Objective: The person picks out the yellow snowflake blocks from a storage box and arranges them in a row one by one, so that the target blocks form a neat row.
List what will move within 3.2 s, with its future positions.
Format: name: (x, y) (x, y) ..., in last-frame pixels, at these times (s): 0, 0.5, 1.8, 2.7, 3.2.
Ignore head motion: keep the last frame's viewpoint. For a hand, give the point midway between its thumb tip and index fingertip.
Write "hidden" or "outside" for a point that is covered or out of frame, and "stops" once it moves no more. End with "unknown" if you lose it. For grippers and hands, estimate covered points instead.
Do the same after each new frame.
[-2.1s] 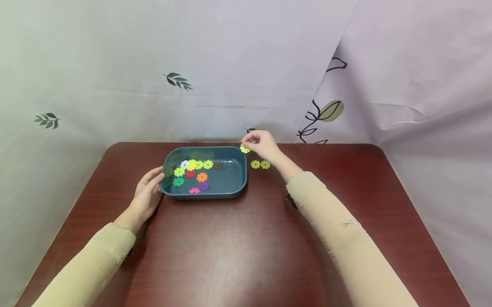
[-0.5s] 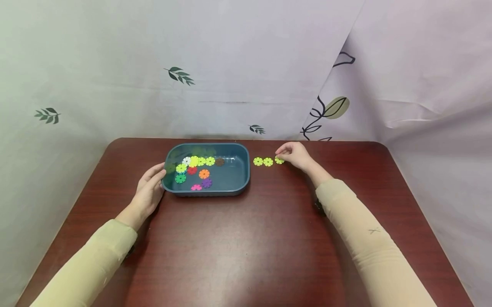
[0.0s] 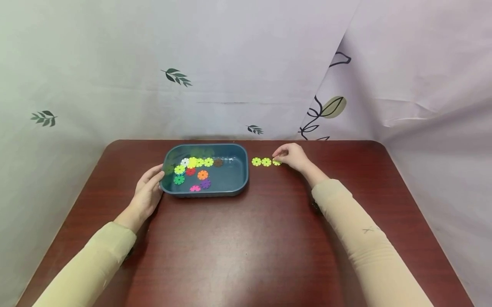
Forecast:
right hand: (271, 158) (271, 160) (272, 156) (262, 149) (248, 147)

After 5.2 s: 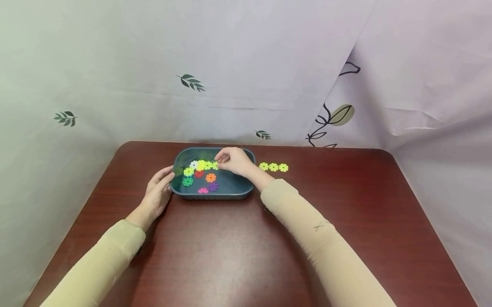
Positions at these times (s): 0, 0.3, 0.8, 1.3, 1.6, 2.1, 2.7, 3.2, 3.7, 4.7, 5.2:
yellow snowflake block: (216, 165) (215, 167) (217, 166) (218, 169) (218, 169) (219, 172) (219, 172) (220, 172) (219, 172) (218, 163) (226, 161)
right hand: (211, 164) (210, 167) (209, 167) (210, 169) (211, 169) (211, 172) (211, 174) (211, 175) (211, 175) (210, 162) (218, 157)

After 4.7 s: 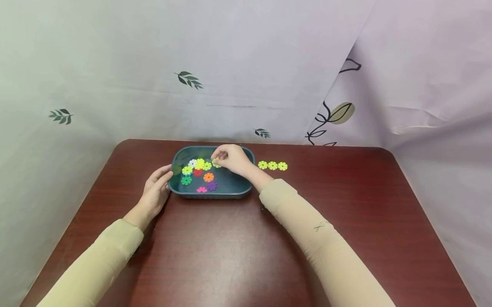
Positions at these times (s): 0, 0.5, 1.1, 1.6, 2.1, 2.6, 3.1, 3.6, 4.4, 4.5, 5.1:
yellow snowflake block: (217, 162) (225, 159) (236, 155) (249, 151) (262, 149) (276, 151) (285, 157) (291, 162) (293, 166) stops
right hand: (208, 161) (216, 156) (229, 151) (242, 146) (256, 144) (271, 146) (282, 152) (287, 158) (289, 163) stops

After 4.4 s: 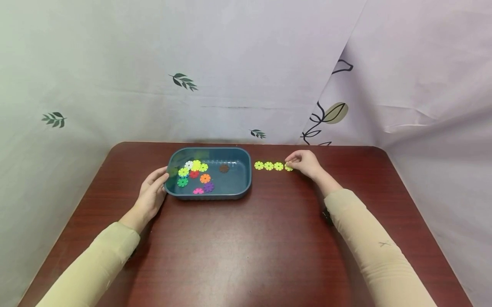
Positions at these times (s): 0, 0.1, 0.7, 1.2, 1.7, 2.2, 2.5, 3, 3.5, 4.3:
right hand: (284, 163) (285, 163) (285, 164) (285, 164) (285, 164) (285, 163) (285, 162) (284, 160) (279, 156) (262, 153)

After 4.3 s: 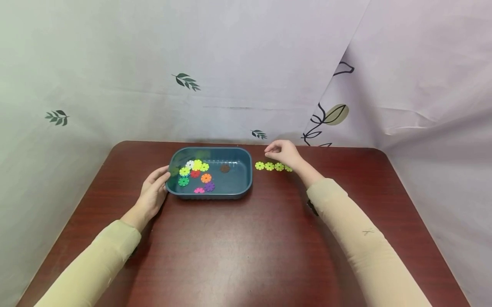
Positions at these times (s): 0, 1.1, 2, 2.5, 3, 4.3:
right hand: (263, 153) (240, 150) (215, 157) (208, 162) (203, 164) (198, 168)

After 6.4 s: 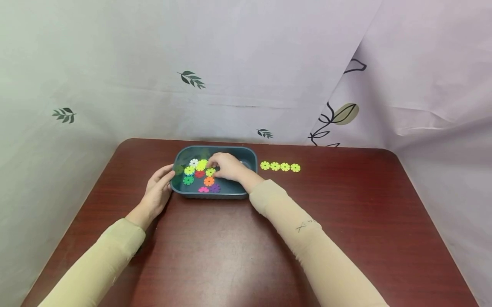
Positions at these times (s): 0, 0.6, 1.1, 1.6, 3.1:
right hand: (204, 172) (205, 174) (204, 174) (204, 172) (211, 162)

